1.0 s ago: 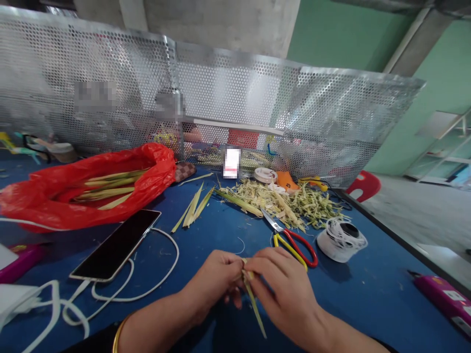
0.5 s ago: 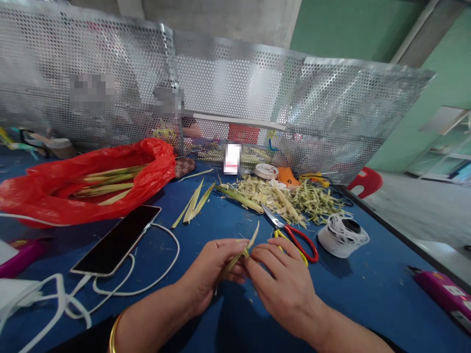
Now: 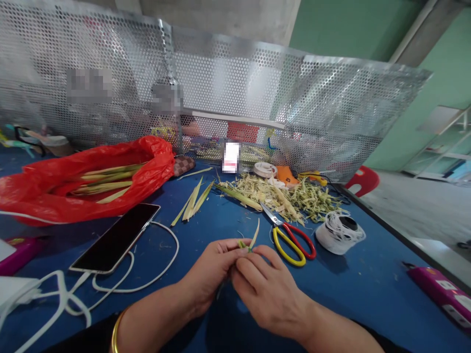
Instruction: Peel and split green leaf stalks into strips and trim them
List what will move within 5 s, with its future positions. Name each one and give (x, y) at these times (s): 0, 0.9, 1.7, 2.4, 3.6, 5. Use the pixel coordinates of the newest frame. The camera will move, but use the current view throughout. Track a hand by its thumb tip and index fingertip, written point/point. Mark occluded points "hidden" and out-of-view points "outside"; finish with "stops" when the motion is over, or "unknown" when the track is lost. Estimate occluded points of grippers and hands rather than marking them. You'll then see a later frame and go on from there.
split pale green leaf stalk: (245, 249) (240, 243) (243, 241) (246, 247) (247, 257) (250, 260)
left hand: (255, 251)/(262, 245) (246, 244)/(244, 234) (250, 239)/(251, 243) (251, 246)/(252, 246) (247, 262)/(255, 270) (261, 260)/(263, 273)
right hand: (238, 282)/(229, 276) (250, 262)/(242, 266) (259, 241)/(257, 249) (259, 236)/(257, 240) (248, 251)/(247, 255) (253, 239)/(254, 244)

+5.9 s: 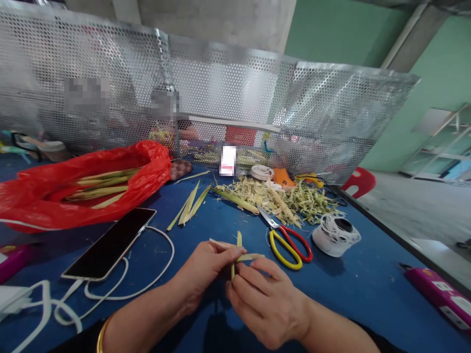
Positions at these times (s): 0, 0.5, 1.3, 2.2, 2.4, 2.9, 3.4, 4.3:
split pale green leaf stalk: (238, 255) (237, 251) (238, 253) (235, 244) (235, 243) (236, 242) (243, 256) (245, 258)
right hand: (237, 301)/(226, 290) (237, 288)/(233, 290) (232, 311)/(229, 309) (252, 247)/(256, 262) (255, 244)/(259, 260) (254, 245)/(258, 262) (246, 244)/(248, 256) (249, 241)/(253, 256)

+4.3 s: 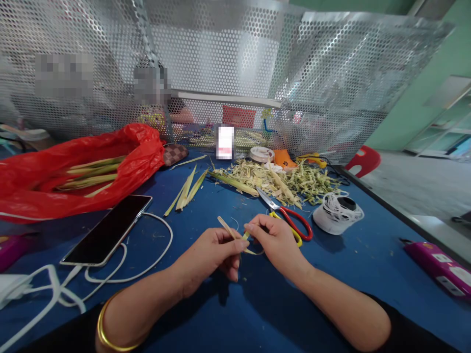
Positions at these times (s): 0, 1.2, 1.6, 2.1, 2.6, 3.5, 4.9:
split pale green leaf stalk: (242, 240) (246, 259) (245, 253) (241, 248) (240, 234) (233, 223) (227, 212)
left hand: (251, 241)/(245, 250) (260, 263)/(255, 277) (258, 251)/(245, 270) (250, 232)/(253, 245) (247, 231)/(246, 229) (238, 223)/(235, 214) (230, 210)/(231, 206)
right hand: (246, 224)/(251, 237) (242, 238)/(243, 244) (241, 231)/(240, 234) (246, 224)/(248, 228) (260, 216)/(256, 214) (236, 247)/(241, 259) (231, 226)/(240, 241)

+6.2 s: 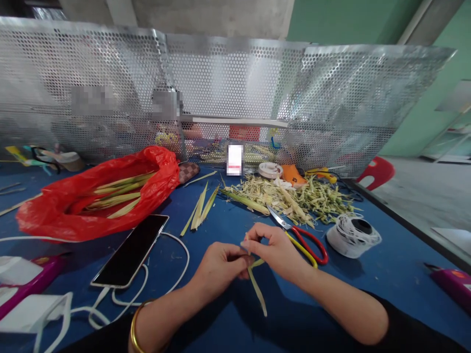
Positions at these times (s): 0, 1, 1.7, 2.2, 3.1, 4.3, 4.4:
split pale green leaf stalk: (249, 266) (243, 241) (241, 240) (233, 234) (243, 244) stops
left hand: (254, 258)/(256, 274) (248, 241)/(249, 236) (247, 242)/(247, 234) (238, 234)/(236, 228) (249, 245)/(247, 239) (245, 246)/(241, 243) (245, 247)/(242, 244)
right hand: (245, 241)/(250, 249) (239, 273)/(227, 267) (245, 241)/(249, 246) (250, 248)/(236, 245) (247, 236)/(247, 242) (249, 240)/(246, 239) (250, 241)/(248, 236)

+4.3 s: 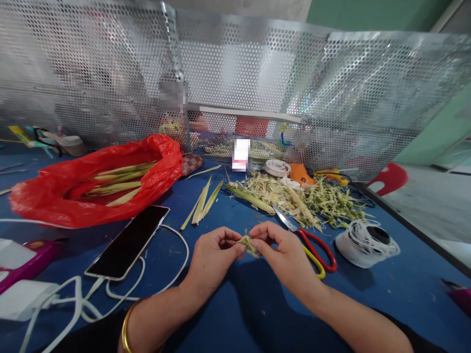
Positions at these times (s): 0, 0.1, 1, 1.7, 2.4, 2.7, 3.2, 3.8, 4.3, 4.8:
split pale green leaf stalk: (247, 242) (247, 243) (249, 250) (250, 250) (256, 265) (254, 270) (256, 277) (250, 252) (247, 249) (244, 243)
left hand: (248, 247)/(244, 243) (248, 248)/(245, 243) (246, 251)/(250, 252) (247, 253)/(254, 259) (259, 272)/(260, 275) (265, 266)/(258, 279) (265, 277)/(258, 289) (258, 253)/(255, 263) (255, 248)/(254, 256) (257, 246)/(256, 250)
right hand: (254, 240)/(251, 239) (254, 241)/(252, 235) (248, 249)/(249, 247) (249, 250)/(249, 247) (257, 238)/(258, 245) (252, 241)/(253, 248) (250, 242)/(252, 249) (252, 236)/(258, 247) (256, 233)/(258, 239) (240, 281)/(231, 268)

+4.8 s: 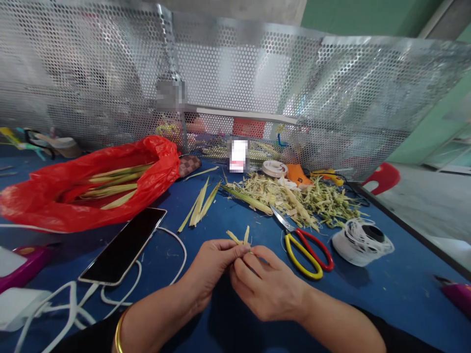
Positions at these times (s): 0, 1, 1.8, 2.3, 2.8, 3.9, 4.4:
split pale green leaf stalk: (242, 244) (242, 239) (238, 235) (237, 233) (241, 244) (249, 270) (250, 265)
left hand: (255, 246)/(254, 250) (249, 236)/(252, 242) (248, 235)/(246, 238) (246, 232)/(241, 240) (252, 244)/(250, 236) (261, 264)/(259, 275) (260, 256)/(261, 269)
right hand: (238, 283)/(229, 269) (244, 273)/(236, 273) (249, 246)/(249, 254) (253, 244)/(263, 258) (250, 234)/(251, 241) (246, 247)/(243, 244) (249, 238)/(251, 242)

